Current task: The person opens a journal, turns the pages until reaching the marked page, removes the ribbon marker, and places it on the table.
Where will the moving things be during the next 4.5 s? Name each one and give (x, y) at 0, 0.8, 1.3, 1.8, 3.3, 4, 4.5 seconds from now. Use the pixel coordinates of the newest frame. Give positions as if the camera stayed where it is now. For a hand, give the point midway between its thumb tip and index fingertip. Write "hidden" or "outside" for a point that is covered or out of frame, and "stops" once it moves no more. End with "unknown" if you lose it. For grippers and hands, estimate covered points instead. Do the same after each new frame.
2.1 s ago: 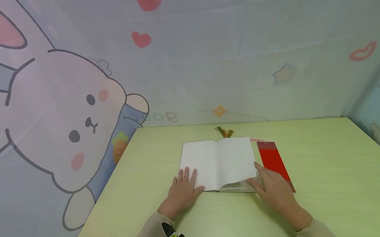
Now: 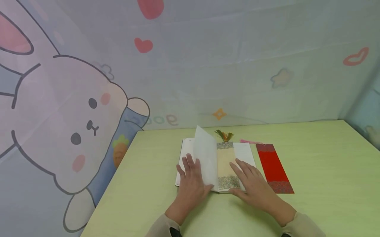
cream bookmark with gold tassel: (227, 166) (227, 166) (227, 166) (227, 166) (226, 165) (230, 165) (238, 164)
left hand: (203, 168) (202, 170) (203, 174) stops
right hand: (225, 173) (230, 174) (232, 174) (233, 169) (232, 168) (236, 163) (242, 161)

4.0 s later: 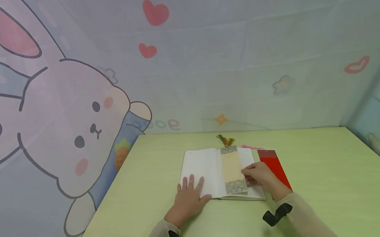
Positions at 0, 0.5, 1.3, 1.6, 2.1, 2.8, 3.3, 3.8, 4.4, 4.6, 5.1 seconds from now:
cream bookmark with gold tassel: (232, 170) (240, 169) (254, 160) (260, 158) (274, 157) (293, 160) (298, 166) stops
right hand: (238, 168) (244, 166) (257, 158) (263, 157) (276, 156) (294, 159) (300, 165) (302, 167) (302, 165) (299, 164) (285, 165)

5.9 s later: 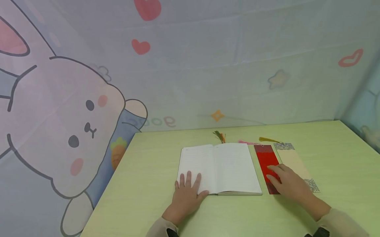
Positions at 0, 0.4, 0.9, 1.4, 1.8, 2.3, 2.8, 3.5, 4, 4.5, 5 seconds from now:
right hand: (262, 170) (253, 177) (251, 181) (248, 185) (251, 185) (249, 182) (249, 181) (245, 178) (242, 178) stops

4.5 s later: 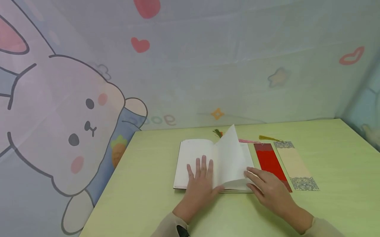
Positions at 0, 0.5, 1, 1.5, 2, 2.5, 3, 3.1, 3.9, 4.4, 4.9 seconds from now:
left hand: (215, 169) (210, 168) (198, 167) (201, 168) (204, 174) (203, 177) unknown
right hand: (241, 176) (240, 176) (242, 175) (243, 175) (246, 181) (247, 183) (246, 184) (245, 184) (242, 183) (242, 180) (245, 181)

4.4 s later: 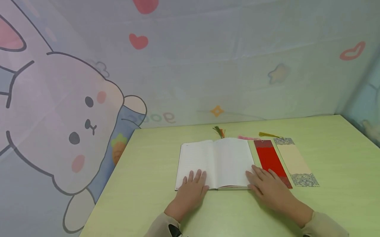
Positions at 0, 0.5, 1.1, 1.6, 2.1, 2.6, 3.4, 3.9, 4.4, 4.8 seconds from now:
right hand: (243, 177) (245, 178) (240, 172) (239, 167) (237, 166) (242, 165) (242, 165) (242, 165) (240, 161) (234, 161)

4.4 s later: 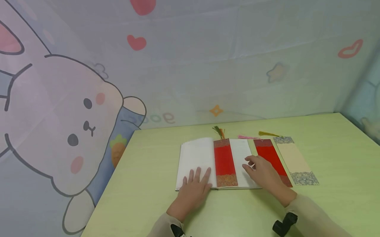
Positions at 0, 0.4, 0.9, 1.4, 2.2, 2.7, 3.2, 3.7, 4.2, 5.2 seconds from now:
red bookmark with orange tassel: (224, 162) (224, 162) (224, 162) (224, 162) (229, 160) (235, 156) (249, 149) (258, 146) (267, 147) (290, 151)
right hand: (239, 161) (234, 160) (231, 160) (229, 161) (233, 156) (238, 152) (252, 146) (260, 143) (268, 143) (292, 145)

